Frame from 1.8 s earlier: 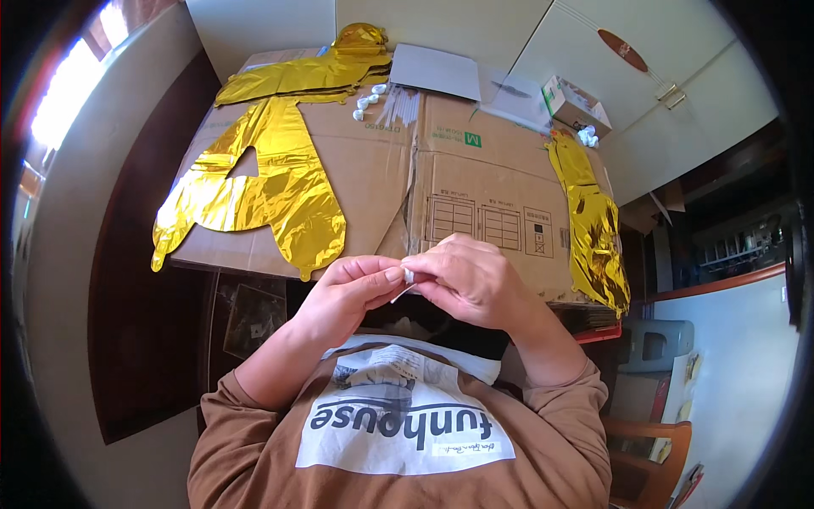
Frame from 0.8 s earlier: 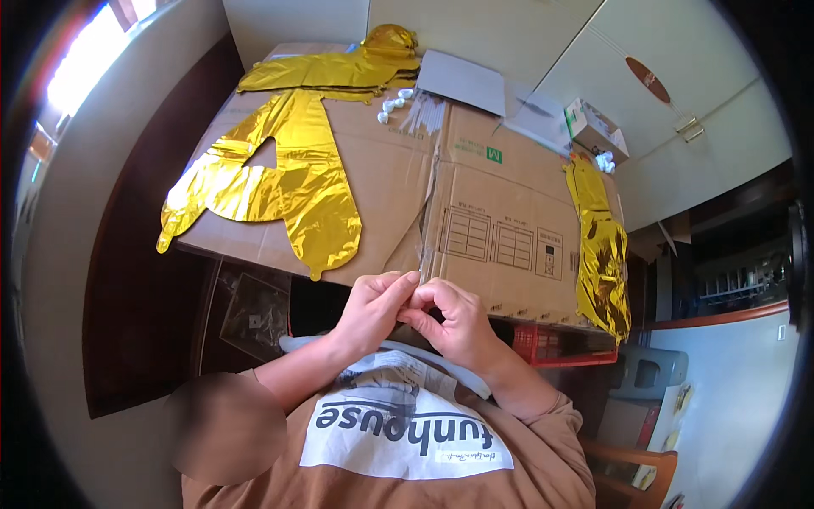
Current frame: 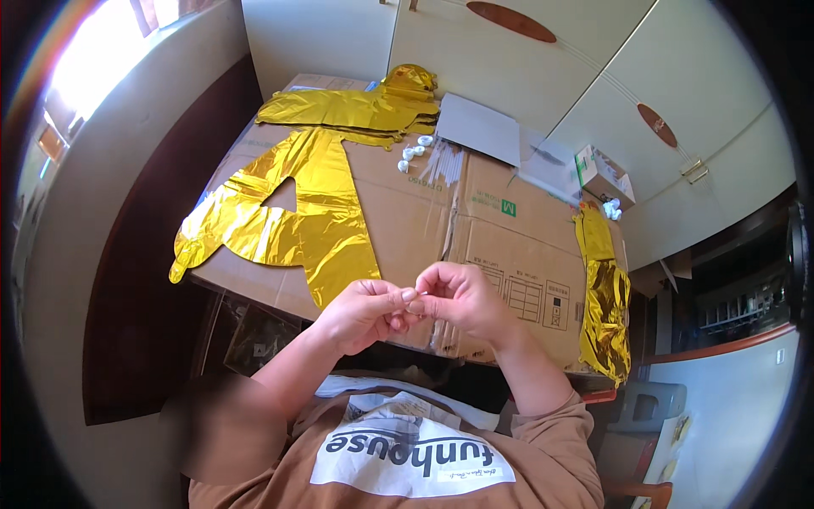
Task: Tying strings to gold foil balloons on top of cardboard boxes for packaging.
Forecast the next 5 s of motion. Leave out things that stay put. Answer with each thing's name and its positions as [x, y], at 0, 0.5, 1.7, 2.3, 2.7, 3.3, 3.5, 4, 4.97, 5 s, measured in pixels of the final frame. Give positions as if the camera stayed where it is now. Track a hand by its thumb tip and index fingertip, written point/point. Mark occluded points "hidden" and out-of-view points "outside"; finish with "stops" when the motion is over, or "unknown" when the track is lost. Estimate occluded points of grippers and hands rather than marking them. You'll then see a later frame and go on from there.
white ribbon coil: [411, 298] [398, 169] hidden hidden hidden hidden hidden hidden hidden hidden
white ribbon coil: hidden hidden hidden hidden [368, 373] [380, 383] [391, 416] [410, 387] [411, 371] [421, 366]
left hand: [404, 290]/[410, 303] [345, 247]/[346, 238] [340, 376]/[338, 368] [350, 383]/[349, 379] [363, 378]/[362, 373] [368, 388]/[369, 382] [382, 433]/[384, 435] [381, 429]/[396, 426] [387, 376]/[387, 376] [386, 375]/[383, 374]
right hand: [415, 301]/[417, 297] [398, 166]/[405, 166] [394, 382]/[396, 378] [373, 380]/[373, 376] [375, 371]/[377, 368] [386, 392]/[384, 391] [402, 411]/[400, 408] [421, 370]/[425, 370] [442, 334]/[450, 331] [455, 325]/[464, 322]

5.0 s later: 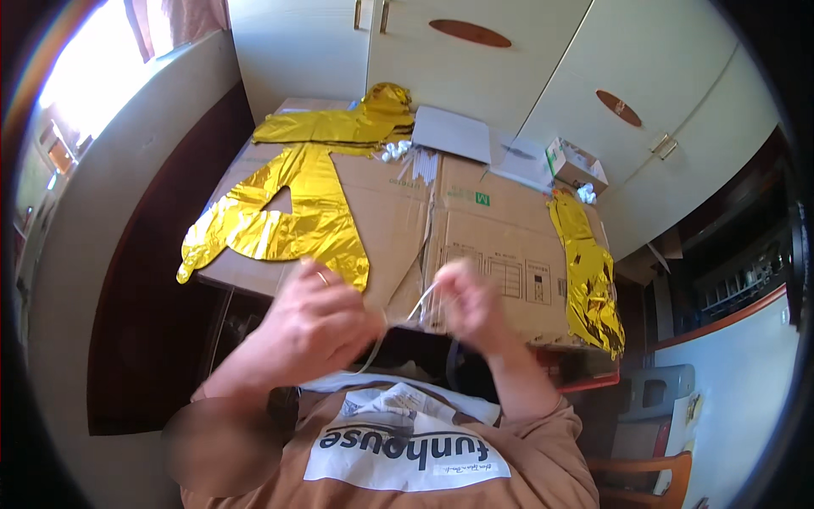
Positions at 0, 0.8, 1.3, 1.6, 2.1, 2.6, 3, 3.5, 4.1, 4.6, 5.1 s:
white ribbon coil: [404, 319] [419, 352] [452, 347] [432, 318] [438, 317] [400, 241] [459, 324] [471, 322] [430, 261] [435, 277] [449, 294]
left hand: [372, 323]/[369, 321] [400, 356]/[414, 356] [427, 355]/[443, 352] [407, 325]/[430, 322] [422, 315]/[427, 313] [399, 254]/[407, 242] [442, 333]/[457, 329] [454, 333]/[467, 328] [434, 278]/[446, 276] [439, 275]/[454, 276] [445, 297]/[460, 295]
right hand: [433, 285]/[442, 283] [433, 294]/[431, 294] [466, 281]/[467, 281] [452, 303]/[455, 295] [453, 329]/[445, 331] [447, 329]/[445, 332] [474, 261]/[479, 260] [485, 246]/[488, 250] [442, 297]/[445, 295] [451, 296]/[458, 295] [459, 260]/[461, 261]

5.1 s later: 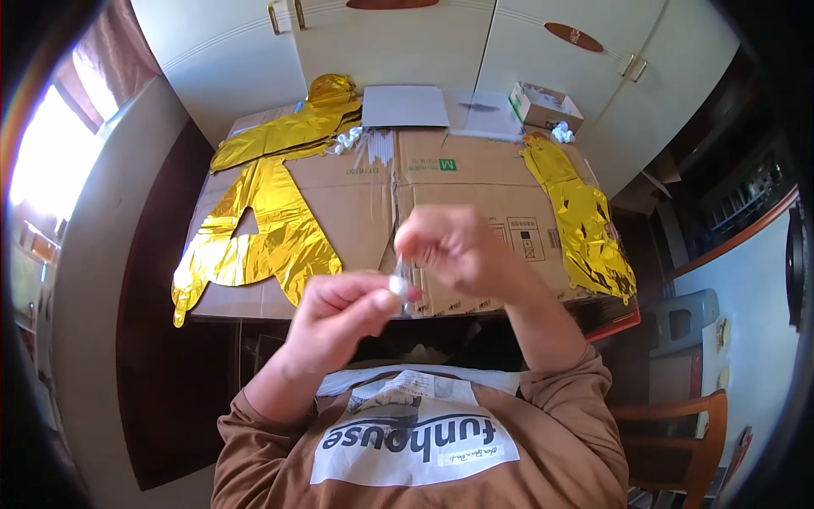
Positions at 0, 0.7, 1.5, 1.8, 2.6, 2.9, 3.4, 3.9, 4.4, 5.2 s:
white ribbon coil: [399, 286] [411, 318] [409, 325] [408, 315] [389, 286] [389, 282] [390, 276] [397, 278] [362, 232] [345, 163]
left hand: [393, 292]/[413, 284] [407, 326]/[417, 324] [401, 331]/[407, 323] [412, 325]/[411, 316] [382, 293]/[384, 287] [401, 310]/[402, 300] [383, 283]/[379, 280] [394, 289]/[391, 285] [357, 239]/[352, 239] [316, 244]/[315, 232]
right hand: [402, 247]/[408, 247] [426, 323]/[417, 304] [415, 334]/[426, 319] [414, 320]/[423, 313] [399, 316]/[404, 305] [408, 302]/[412, 291] [397, 295]/[403, 290] [399, 268]/[395, 272] [370, 237]/[366, 236] [350, 162]/[361, 155]

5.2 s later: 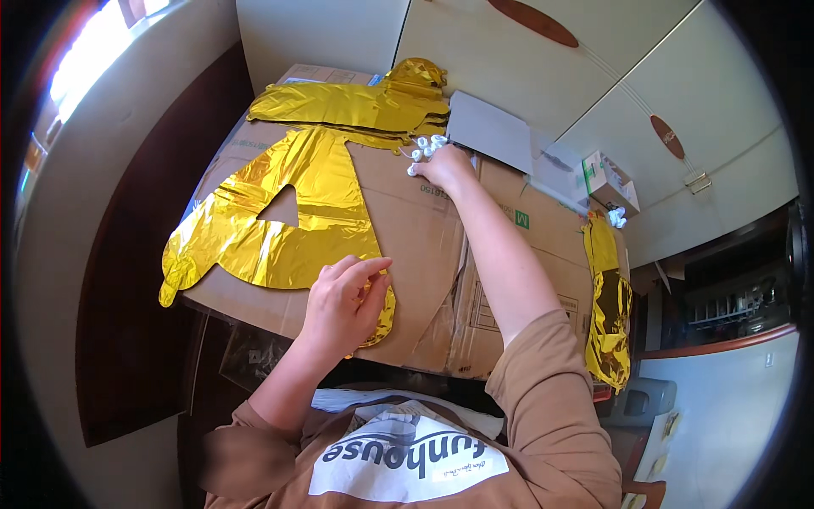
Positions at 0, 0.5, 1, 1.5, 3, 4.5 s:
white ribbon coil: hidden hidden hidden hidden [432, 431] [459, 446]
left hand: [384, 279]/[386, 264] [374, 386]/[379, 381] [364, 406]/[365, 398] [368, 391]/[366, 388] [421, 423]/[426, 420] [458, 464]/[456, 462]
right hand: [419, 170]/[431, 165] [448, 386]/[448, 385] [401, 404]/[399, 399] [388, 409]/[386, 400] [436, 421]/[404, 417] [462, 408]/[462, 407]

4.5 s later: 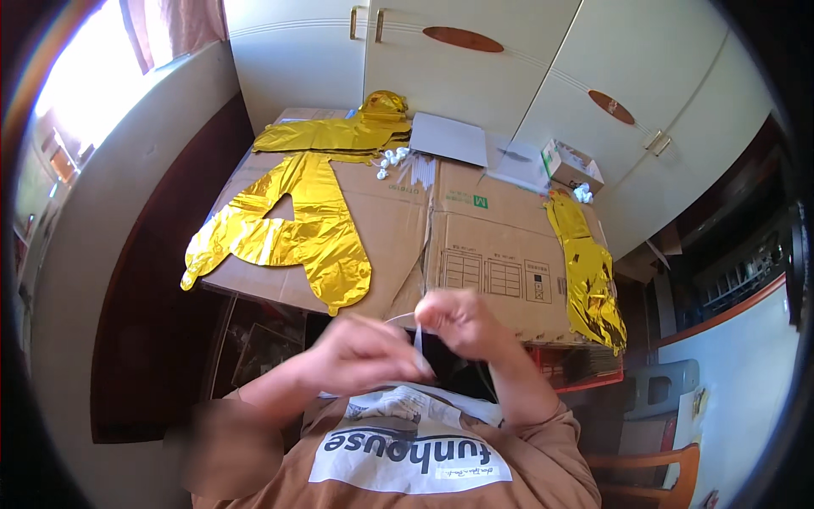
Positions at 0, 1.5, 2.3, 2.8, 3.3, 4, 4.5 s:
white ribbon coil: [418, 354] [401, 326] [402, 305] [422, 325] [433, 326] [434, 308] [425, 281]
left hand: [415, 364]/[414, 364] [399, 331]/[407, 327] [401, 317]/[409, 305] [415, 329]/[420, 324] [424, 340]/[433, 328] [418, 317]/[426, 307] [415, 287]/[425, 282]
right hand: [417, 319]/[421, 325] [411, 333]/[420, 331] [416, 327]/[422, 330] [423, 318]/[427, 316] [436, 299]/[443, 299] [433, 303]/[443, 299] [428, 311]/[437, 310]

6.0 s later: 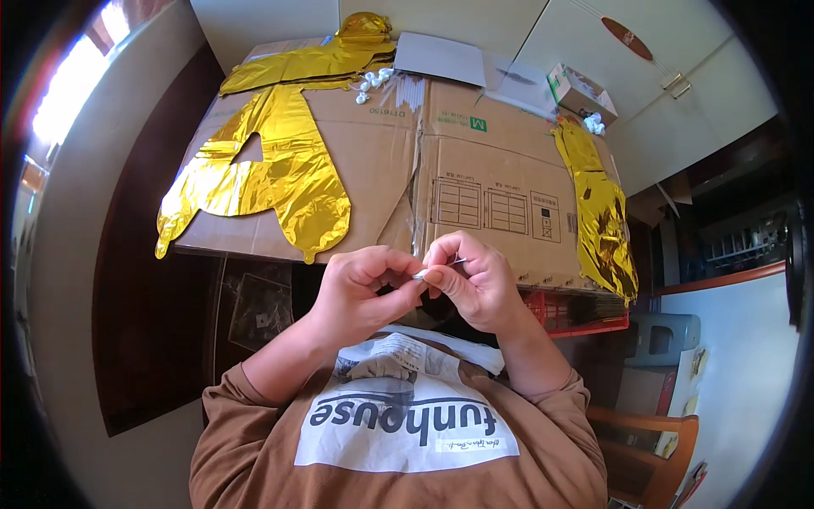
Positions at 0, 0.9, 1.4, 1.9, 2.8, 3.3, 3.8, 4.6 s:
white ribbon coil: [421, 274] [412, 276] [406, 259] [423, 280] [404, 250] hidden hidden [362, 111]
left hand: [428, 286]/[421, 278] [407, 278]/[408, 276] [405, 262]/[404, 261] [415, 283]/[412, 275] [397, 253]/[390, 248] [395, 276]/[394, 271] [394, 250]/[397, 239] [332, 252]/[333, 240]
right hand: [426, 275]/[432, 266] [429, 285]/[429, 275] [413, 279]/[413, 274] [427, 255]/[431, 252] [415, 282]/[415, 271] [411, 283]/[413, 272] [410, 243]/[410, 244] [368, 111]/[369, 112]

